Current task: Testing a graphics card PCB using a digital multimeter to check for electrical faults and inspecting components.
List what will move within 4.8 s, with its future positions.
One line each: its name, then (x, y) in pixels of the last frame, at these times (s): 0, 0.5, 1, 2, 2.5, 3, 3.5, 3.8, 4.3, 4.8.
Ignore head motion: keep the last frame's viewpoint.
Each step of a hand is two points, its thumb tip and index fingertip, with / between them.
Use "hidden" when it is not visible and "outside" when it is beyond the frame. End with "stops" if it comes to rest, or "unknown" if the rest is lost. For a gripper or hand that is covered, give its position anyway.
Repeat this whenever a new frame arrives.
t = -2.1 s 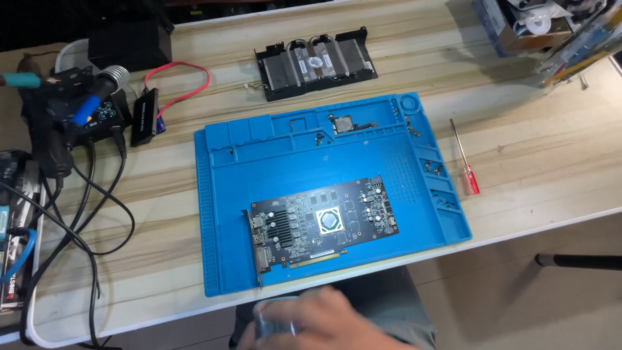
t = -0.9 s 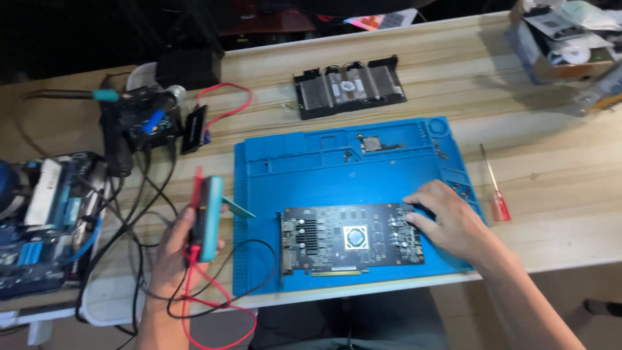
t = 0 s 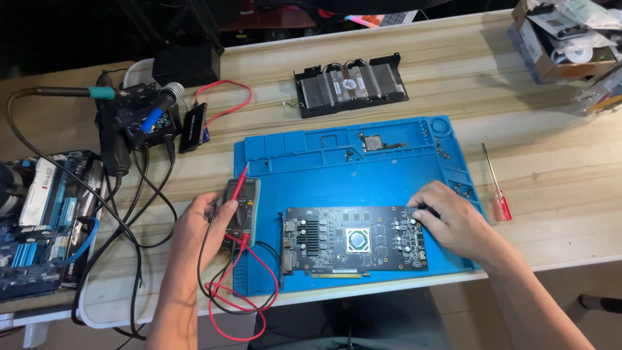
black graphics card PCB: (354, 240) (358, 240) (385, 225) (431, 222) (434, 222) (438, 238) (361, 230) (341, 226) (349, 211) (370, 243)
red test probe with lead: (239, 183) (235, 189) (235, 189) (327, 175) (327, 178) (266, 180) (261, 185) stops
left hand: (236, 203)/(220, 200) (214, 230)/(207, 192) (192, 240)/(193, 213) (347, 250)/(335, 255) (322, 246)/(316, 255) (209, 225)/(211, 234) (264, 250)/(268, 223) (285, 243)/(300, 227) (279, 237)/(268, 218) (292, 214)/(306, 193)
right hand: (416, 209)/(411, 207) (422, 212)/(414, 209) (455, 204)/(452, 195) (492, 184)/(474, 161) (498, 177)/(452, 160) (482, 186)/(445, 189) (272, 188)/(307, 192) (272, 199)/(290, 168) (433, 189)/(419, 174) (451, 269)/(431, 264)

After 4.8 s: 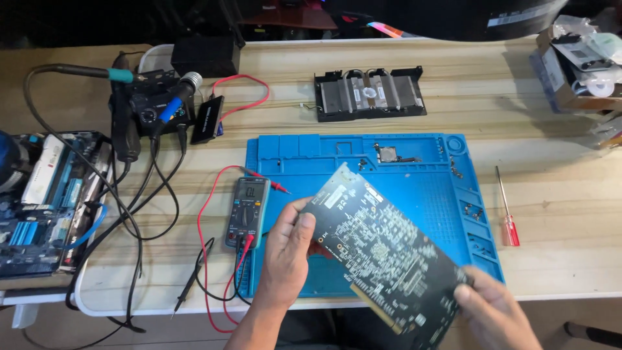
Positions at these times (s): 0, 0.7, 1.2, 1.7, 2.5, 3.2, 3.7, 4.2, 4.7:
black graphics card PCB: (381, 255) (367, 285) (365, 286) (379, 283) (407, 277) (366, 202) (363, 197) stops
left hand: (309, 219)/(322, 198) (340, 232)/(320, 235) (341, 233)/(320, 250) (313, 223)/(349, 225) (347, 286)/(359, 295) (340, 247)/(348, 227) (344, 242)/(352, 220) stops
right hand: (458, 288)/(437, 281) (389, 342)/(376, 324) (387, 342)/(373, 323) (439, 336)/(428, 309) (437, 212)/(427, 203) (407, 258)/(405, 241) (384, 268)/(397, 238) stops

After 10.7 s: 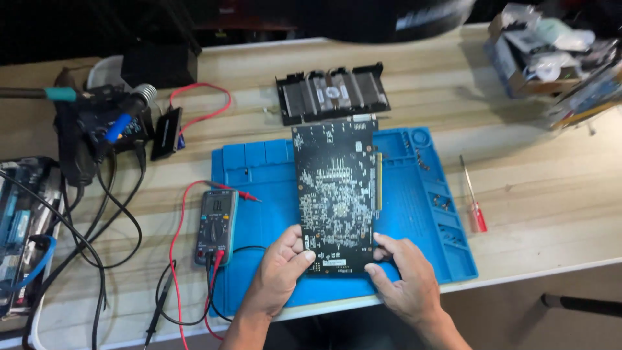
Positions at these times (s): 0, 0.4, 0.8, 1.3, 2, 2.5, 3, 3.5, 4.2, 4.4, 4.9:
black graphics card PCB: (336, 200) (350, 211) (349, 211) (348, 211) (339, 248) (323, 241) stops
left hand: (315, 251)/(325, 229) (316, 253)/(329, 228) (314, 255)/(329, 228) (314, 255)/(329, 225) (242, 238)/(276, 220) (262, 251)/(269, 226) (259, 247)/(266, 231) (260, 252)/(263, 231) (264, 254)/(267, 229) stops
right hand: (370, 265)/(378, 237) (394, 243)/(387, 220) (379, 244)/(373, 242) (373, 249)/(371, 234) (390, 270)/(373, 265) (370, 267)/(362, 257) (350, 275)/(361, 243) (352, 278)/(346, 256) (354, 277)/(347, 262) (350, 277)/(354, 250) (344, 274)/(357, 237)

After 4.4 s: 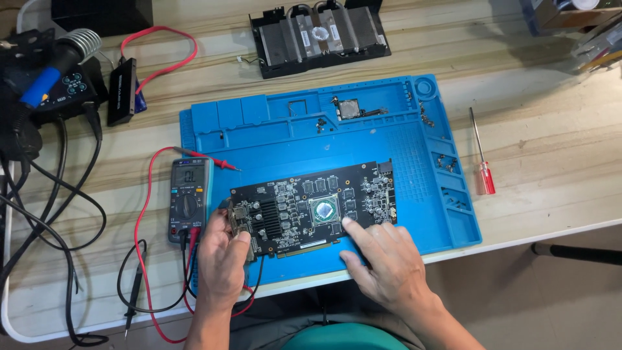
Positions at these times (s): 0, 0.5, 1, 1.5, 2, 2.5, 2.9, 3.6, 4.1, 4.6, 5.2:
left hand: (245, 232)/(248, 204) (245, 234)/(248, 204) (246, 233)/(250, 203) (237, 224)/(239, 203) (233, 228)/(248, 211) (234, 231)/(249, 213) (234, 232)/(235, 210) (234, 232)/(241, 205) stops
right hand: (342, 251)/(345, 221) (335, 246)/(349, 207) (345, 246)/(358, 209) (358, 240)/(389, 193) (357, 240)/(386, 200) (356, 240)/(383, 201) stops

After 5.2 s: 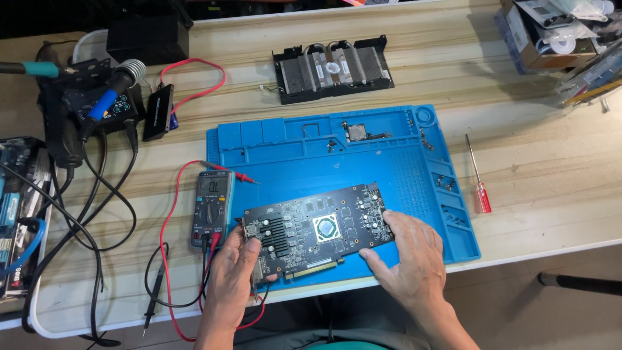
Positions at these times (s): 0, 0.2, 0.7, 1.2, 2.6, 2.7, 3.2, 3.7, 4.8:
left hand: (254, 238)/(262, 213) (254, 237)/(261, 214) (254, 237)/(264, 213) (254, 237)/(262, 214) (255, 240)/(260, 213) (254, 240)/(261, 214) (255, 244)/(246, 220) (265, 257)/(249, 216) (259, 252)/(257, 221)
right hand: (363, 250)/(386, 215) (363, 250)/(387, 215) (363, 250)/(385, 215) (363, 250)/(386, 215) (365, 250)/(385, 215) (365, 250)/(385, 214) (369, 248)/(386, 216) (368, 247)/(387, 216) (337, 264)/(359, 219)

